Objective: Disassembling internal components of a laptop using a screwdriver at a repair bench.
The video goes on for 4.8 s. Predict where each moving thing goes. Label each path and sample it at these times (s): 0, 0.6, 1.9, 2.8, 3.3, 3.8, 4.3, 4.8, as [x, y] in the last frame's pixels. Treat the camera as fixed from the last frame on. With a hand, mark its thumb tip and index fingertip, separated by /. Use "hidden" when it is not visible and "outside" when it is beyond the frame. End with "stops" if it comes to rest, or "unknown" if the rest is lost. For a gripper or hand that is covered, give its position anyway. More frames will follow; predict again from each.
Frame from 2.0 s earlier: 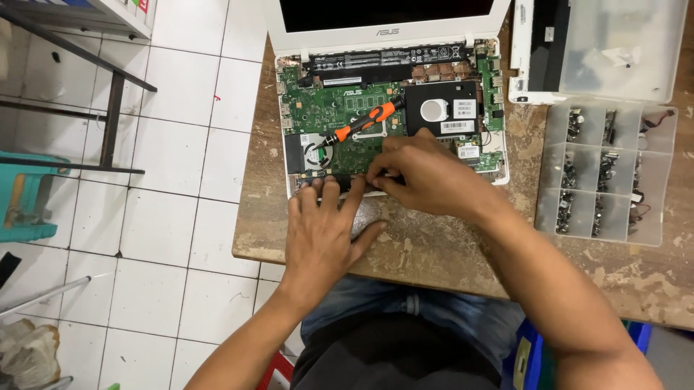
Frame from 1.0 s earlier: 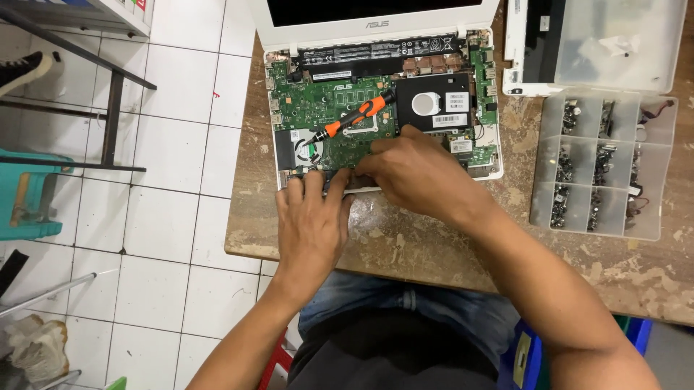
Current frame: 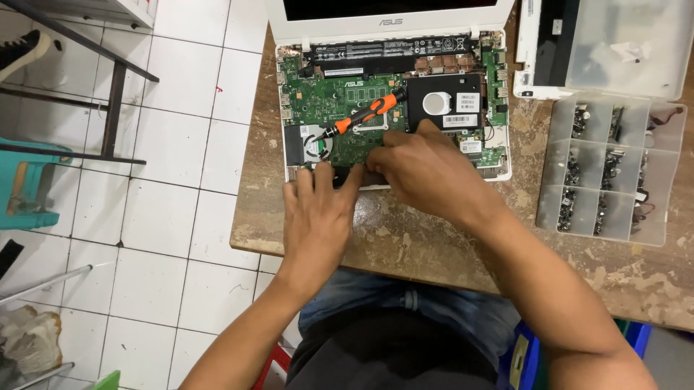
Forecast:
black speaker module: hidden hidden [408, 167] [423, 179] hidden hidden hidden hidden
left hand: [345, 193]/[360, 173] [328, 197]/[356, 179] [333, 202]/[368, 174] [391, 212]/[380, 171] [396, 208]/[383, 172] [399, 205]/[382, 171] [392, 203]/[384, 172] [395, 205]/[389, 172]
right hand: [388, 165]/[375, 172] [390, 164]/[372, 175] [393, 169]/[382, 155] [415, 167]/[405, 172] [418, 166]/[402, 171] [404, 164]/[395, 158] [404, 166]/[403, 164] [414, 171]/[402, 169]

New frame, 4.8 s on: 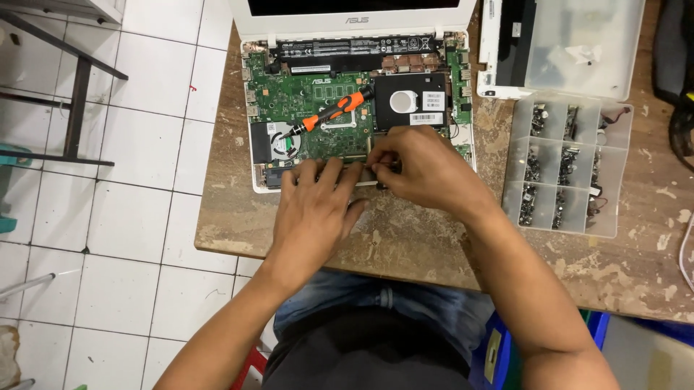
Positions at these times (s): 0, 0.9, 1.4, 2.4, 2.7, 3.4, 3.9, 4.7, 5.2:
black speaker module: hidden [392, 181] [399, 166] [409, 166] [411, 161] [397, 142] [395, 146] [407, 158] [409, 162]
left hand: [363, 203]/[357, 170] [360, 188]/[361, 167] [362, 190]/[358, 167] [382, 196]/[385, 170] [382, 195]/[384, 169] [383, 200]/[385, 171] [387, 198]/[385, 170] [378, 182]/[385, 167] [376, 182]/[387, 169]
right hand: [380, 169]/[370, 167] [384, 171]/[372, 172] [386, 171]/[383, 166] [411, 162]/[405, 137] [405, 157]/[397, 138] [393, 150]/[385, 128] [397, 163]/[383, 138] [410, 169]/[405, 147] [419, 168]/[410, 143]

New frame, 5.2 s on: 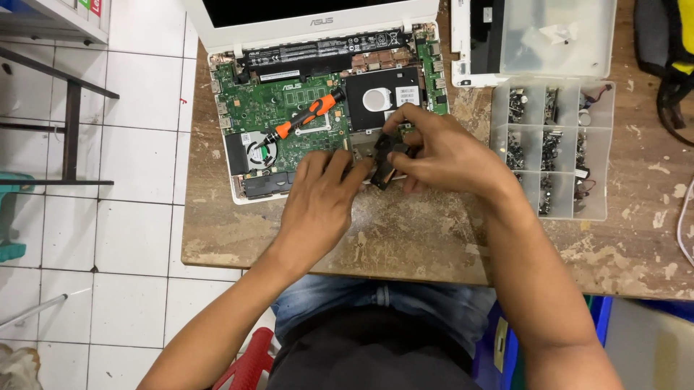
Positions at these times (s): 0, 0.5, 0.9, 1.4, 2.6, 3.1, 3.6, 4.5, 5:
black speaker module: [385, 160] [385, 168] [387, 172] [390, 170] [373, 154] [379, 151] [381, 150] [371, 157] [376, 153]
left hand: [355, 184]/[366, 169] [362, 186]/[366, 168] [356, 187]/[368, 166] [351, 183]/[367, 172] [360, 190]/[361, 151] [362, 175]/[364, 168] [361, 179]/[370, 168] [356, 171]/[355, 148] [352, 165]/[357, 150]
right hand: [395, 166]/[386, 141] [400, 172]/[389, 149] [402, 196]/[390, 160] [404, 193]/[392, 157] [394, 154]/[385, 151] [401, 151]/[395, 142] [404, 154]/[397, 137] [395, 150]/[379, 146] [401, 149]/[386, 140]

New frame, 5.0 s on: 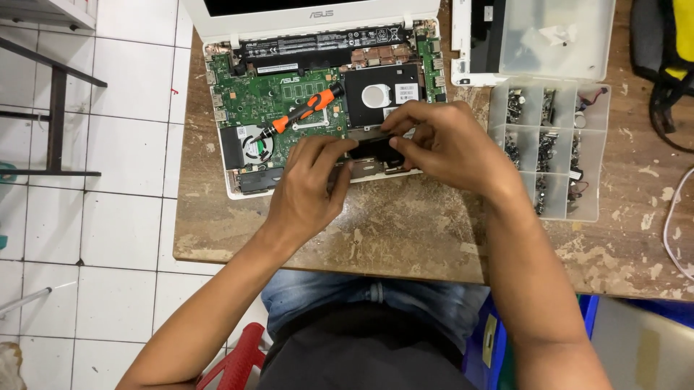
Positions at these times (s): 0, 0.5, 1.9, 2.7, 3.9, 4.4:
left hand: [349, 161]/[355, 146] [370, 181]/[370, 162] [358, 162]/[363, 133] [357, 157]/[366, 141] [342, 177]/[346, 141] [362, 202]/[353, 159]
right hand: [400, 147]/[385, 137] [404, 144]/[395, 132] [409, 156]/[387, 137] [405, 161]/[395, 150] [404, 153]/[391, 137] [387, 159]/[378, 158]

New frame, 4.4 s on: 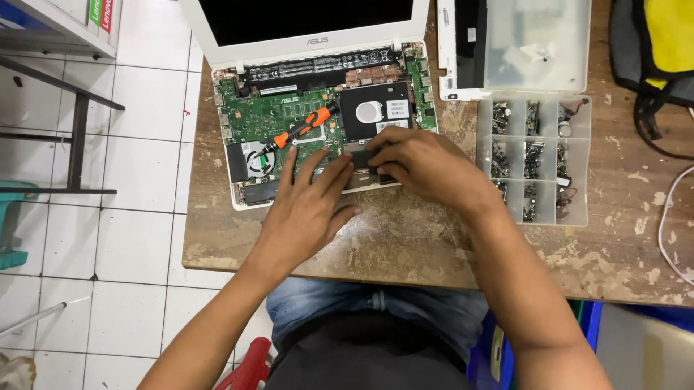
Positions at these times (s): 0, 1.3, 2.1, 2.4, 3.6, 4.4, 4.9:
black speaker module: [365, 160] [375, 172] stops
clear plastic parts organizer box: [534, 131] [534, 131] [534, 131] [534, 131] [548, 166] [628, 173] [628, 173]
left hand: [360, 211]/[351, 171] [360, 198]/[373, 194] [412, 203]/[413, 203] [488, 176]/[484, 175] [543, 160]/[538, 128] [500, 192]/[507, 167] [362, 198]/[366, 193]
right hand: [382, 170]/[373, 169] [468, 161]/[467, 155] [609, 158]/[615, 148] [593, 176]/[593, 174] [594, 183]/[614, 161] [637, 140]/[648, 114] unknown

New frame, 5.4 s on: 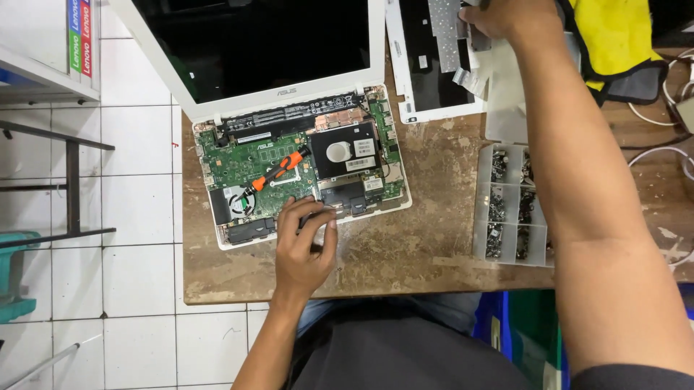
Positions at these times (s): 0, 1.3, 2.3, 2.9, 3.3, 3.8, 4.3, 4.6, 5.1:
silver ribbon cable with blue tip: [470, 81] [454, 74] [378, 177] [339, 173] [333, 188] [336, 192] [338, 191] [337, 192] [338, 202]
left hand: [330, 222]/[333, 216] [467, 82]/[458, 51] [352, 188]/[357, 196] [281, 209]/[282, 200] [303, 207]/[302, 194] [311, 207]/[311, 193] [310, 208]/[310, 192] [314, 207]/[311, 186] [321, 200]/[319, 194]
right hand: [463, 14]/[491, 10] [526, 188]/[506, 169] [398, 172]/[392, 149] [363, 169]/[351, 158] [351, 185]/[344, 175] [347, 198]/[335, 180] [369, 197]/[350, 173] [363, 195]/[347, 177] [366, 221]/[343, 191]

